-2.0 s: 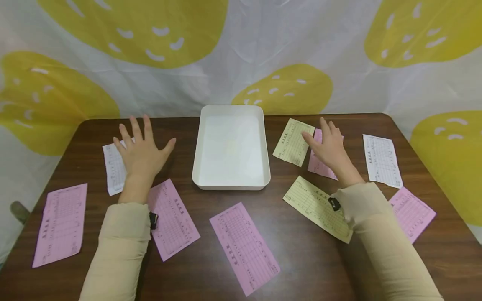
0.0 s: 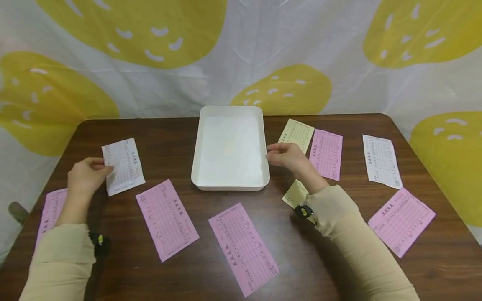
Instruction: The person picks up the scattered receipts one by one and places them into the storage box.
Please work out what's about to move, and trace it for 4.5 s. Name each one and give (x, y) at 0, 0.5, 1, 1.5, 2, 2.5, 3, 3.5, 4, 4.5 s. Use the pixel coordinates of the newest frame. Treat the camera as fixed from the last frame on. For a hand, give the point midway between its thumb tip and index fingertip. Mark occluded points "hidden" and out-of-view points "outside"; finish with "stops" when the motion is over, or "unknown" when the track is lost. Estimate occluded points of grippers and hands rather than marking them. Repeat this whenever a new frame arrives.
white paper receipt: (123, 166) (122, 167) (120, 168) (119, 169) (122, 168) (124, 161) (143, 146) (173, 132) (205, 129) (221, 140)
left hand: (118, 163) (119, 170) (118, 173) (118, 174) (116, 171) (121, 159) (137, 143) (166, 130) (197, 128) (214, 135)

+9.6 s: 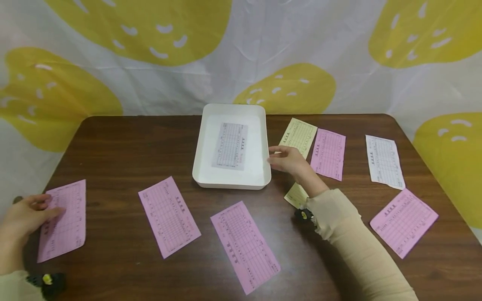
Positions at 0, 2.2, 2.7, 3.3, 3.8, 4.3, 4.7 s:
pink paper receipt: (64, 220) hidden (95, 209) (103, 188) (125, 167) (164, 156) (184, 154)

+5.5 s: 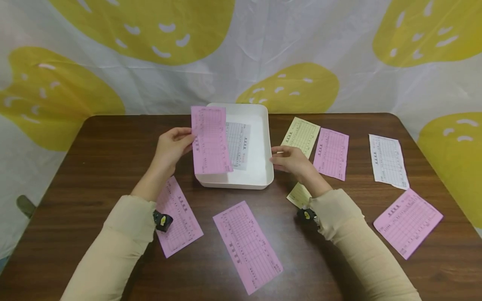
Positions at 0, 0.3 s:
pink paper receipt: (211, 140) (221, 139)
left hand: (200, 135) (210, 133)

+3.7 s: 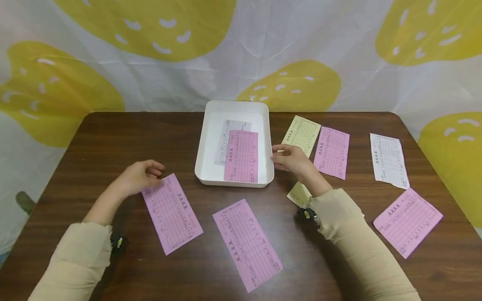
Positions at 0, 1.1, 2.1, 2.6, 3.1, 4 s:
pink paper receipt: (172, 213) (175, 215) (192, 187) (206, 154) (228, 137) (237, 144)
left hand: (172, 174) (177, 181) (172, 164) (178, 147) (201, 137) (219, 138)

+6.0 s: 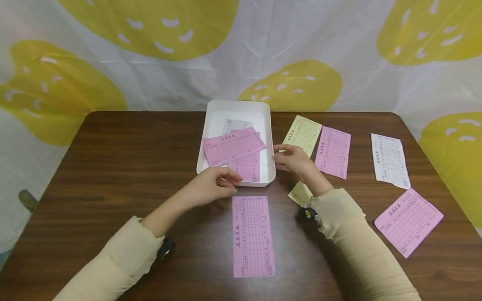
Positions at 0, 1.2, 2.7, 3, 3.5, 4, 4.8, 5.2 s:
pink paper receipt: (253, 236) (254, 240) (254, 236) (255, 229) (252, 216) (247, 191) (234, 150) (234, 149)
left hand: (241, 185) (240, 201) (244, 201) (243, 195) (237, 186) (230, 165) (211, 138) (213, 135)

